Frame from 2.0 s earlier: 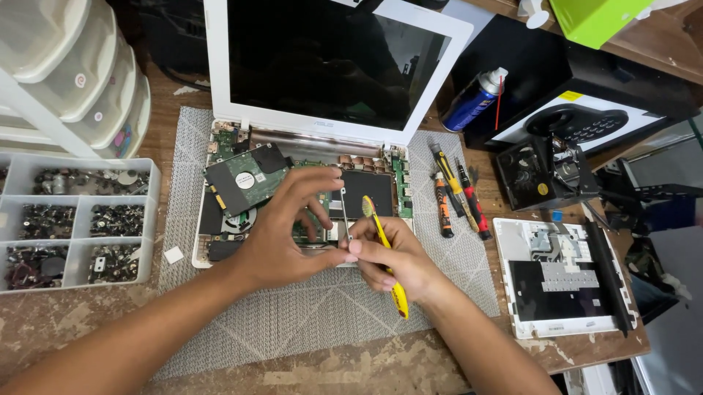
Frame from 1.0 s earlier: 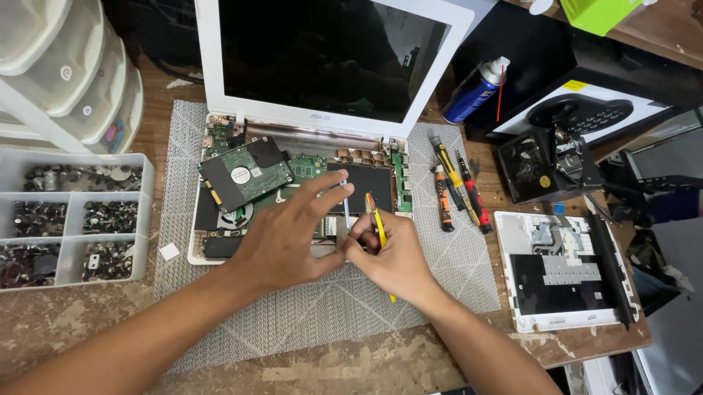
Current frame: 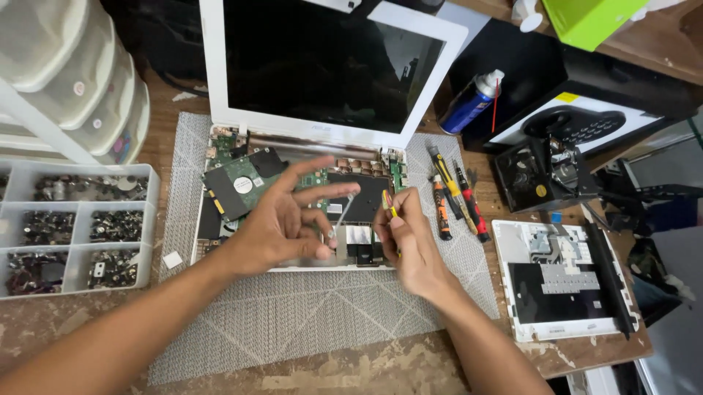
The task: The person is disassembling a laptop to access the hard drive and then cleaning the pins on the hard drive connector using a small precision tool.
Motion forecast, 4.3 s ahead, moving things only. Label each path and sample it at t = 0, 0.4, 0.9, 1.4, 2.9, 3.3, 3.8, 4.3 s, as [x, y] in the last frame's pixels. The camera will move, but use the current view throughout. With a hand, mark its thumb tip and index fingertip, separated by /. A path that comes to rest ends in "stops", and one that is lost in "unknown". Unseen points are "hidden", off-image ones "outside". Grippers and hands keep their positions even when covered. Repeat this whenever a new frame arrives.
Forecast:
yellow toothbrush: [394, 219] [377, 216] [371, 216] [359, 223] [376, 232] [382, 222] [363, 215] [368, 214]
left hand: [330, 256]/[330, 160] [337, 266]/[346, 171] [335, 264]/[338, 164] [339, 263]/[335, 162] [341, 259]/[336, 167] [339, 265]/[338, 170] [340, 269]/[338, 171] [339, 272]/[339, 172]
right hand: [397, 222]/[386, 220] [383, 224]/[375, 220] [372, 218]/[367, 220] [366, 227]/[354, 228] [361, 224]/[350, 223] [371, 214]/[362, 211] stops

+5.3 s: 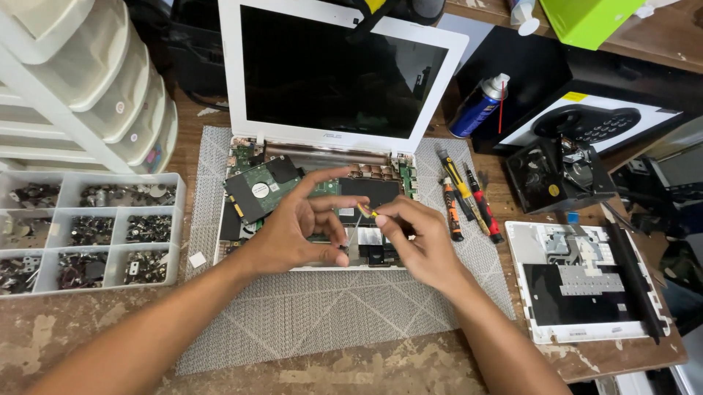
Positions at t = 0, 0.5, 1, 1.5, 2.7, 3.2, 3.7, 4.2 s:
yellow toothbrush: [380, 217] [381, 212] [366, 231] [365, 240] [380, 248] [387, 231] [375, 221] [381, 211]
right hand: [380, 216]/[370, 218] [382, 216]/[370, 215] [369, 234]/[355, 234] [366, 239]/[353, 240] [367, 241]/[358, 241] [374, 222]/[367, 220] [376, 221]/[368, 220] [380, 216]/[372, 215]

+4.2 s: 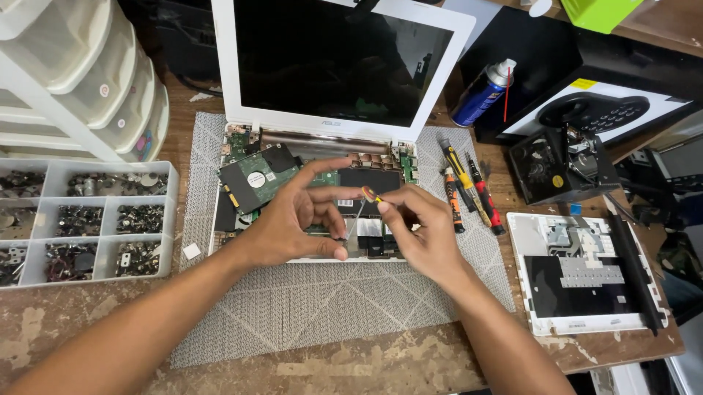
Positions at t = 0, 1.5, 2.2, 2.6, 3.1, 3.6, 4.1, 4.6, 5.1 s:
yellow toothbrush: [382, 202] [385, 242] [418, 179] [444, 219] [430, 175] stops
thin metal drive bracket: [356, 217] [352, 208] [352, 206] [348, 199] [354, 206] [356, 214] [355, 220] [356, 223] [356, 227]
left hand: [346, 264]/[348, 163] [349, 251]/[342, 159] [350, 246]/[346, 160] [343, 230]/[349, 166] [335, 223]/[358, 174] [333, 223]/[360, 181] [332, 233]/[361, 184] [334, 240]/[362, 186] [334, 248]/[361, 183]
right hand: [381, 207]/[372, 206] [365, 236]/[351, 236] [416, 180]/[410, 179] [429, 185]/[434, 180] [374, 205]/[379, 190] [373, 207]/[374, 203] [375, 209]/[374, 205] [375, 212]/[375, 208] [373, 214]/[372, 212]

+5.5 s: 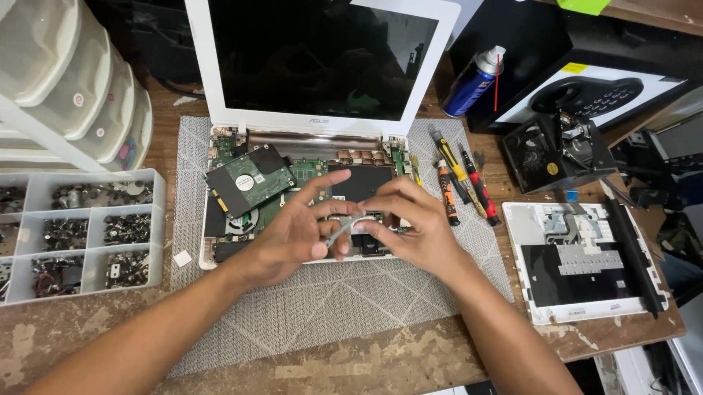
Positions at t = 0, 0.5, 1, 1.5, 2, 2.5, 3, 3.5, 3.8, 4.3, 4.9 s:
yellow toothbrush: [418, 179] [430, 223] [420, 166] [389, 206] [375, 204] [368, 202] [351, 215] [342, 235] [345, 226] [360, 204] [360, 200]
thin metal drive bracket: [343, 229] [319, 208] [321, 209] [328, 207] [327, 205] [332, 209] [326, 204] [328, 197] [327, 195] [330, 206] [331, 205]
left hand: [322, 253]/[347, 178] [305, 229]/[325, 155] [306, 231]/[326, 156] [313, 235]/[325, 152] [313, 233]/[323, 151] [317, 240]/[321, 154] [319, 233]/[316, 150] [326, 230]/[311, 149] [327, 227]/[305, 143] [325, 237]/[312, 145] [321, 232]/[316, 149]
right hand: [360, 219]/[358, 207] [425, 180]/[428, 170] [417, 178]/[423, 172] [374, 207]/[379, 210] [367, 207]/[370, 215] [368, 205]/[371, 214] [357, 219]/[358, 228] [348, 242]/[362, 248] [350, 236]/[360, 242] [362, 208]/[364, 216] [366, 204]/[368, 210]

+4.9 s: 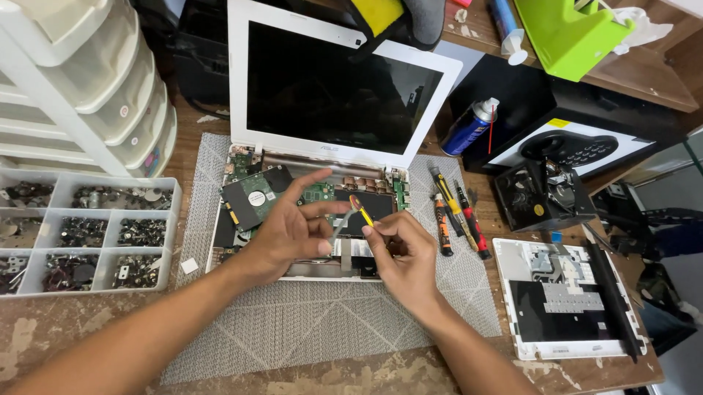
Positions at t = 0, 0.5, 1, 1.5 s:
yellow toothbrush: [369, 222] [367, 223] [356, 249] [356, 250]
right hand: [370, 227]/[372, 233] [366, 229]/[369, 236] [356, 257]/[365, 265] [354, 259]/[366, 266]

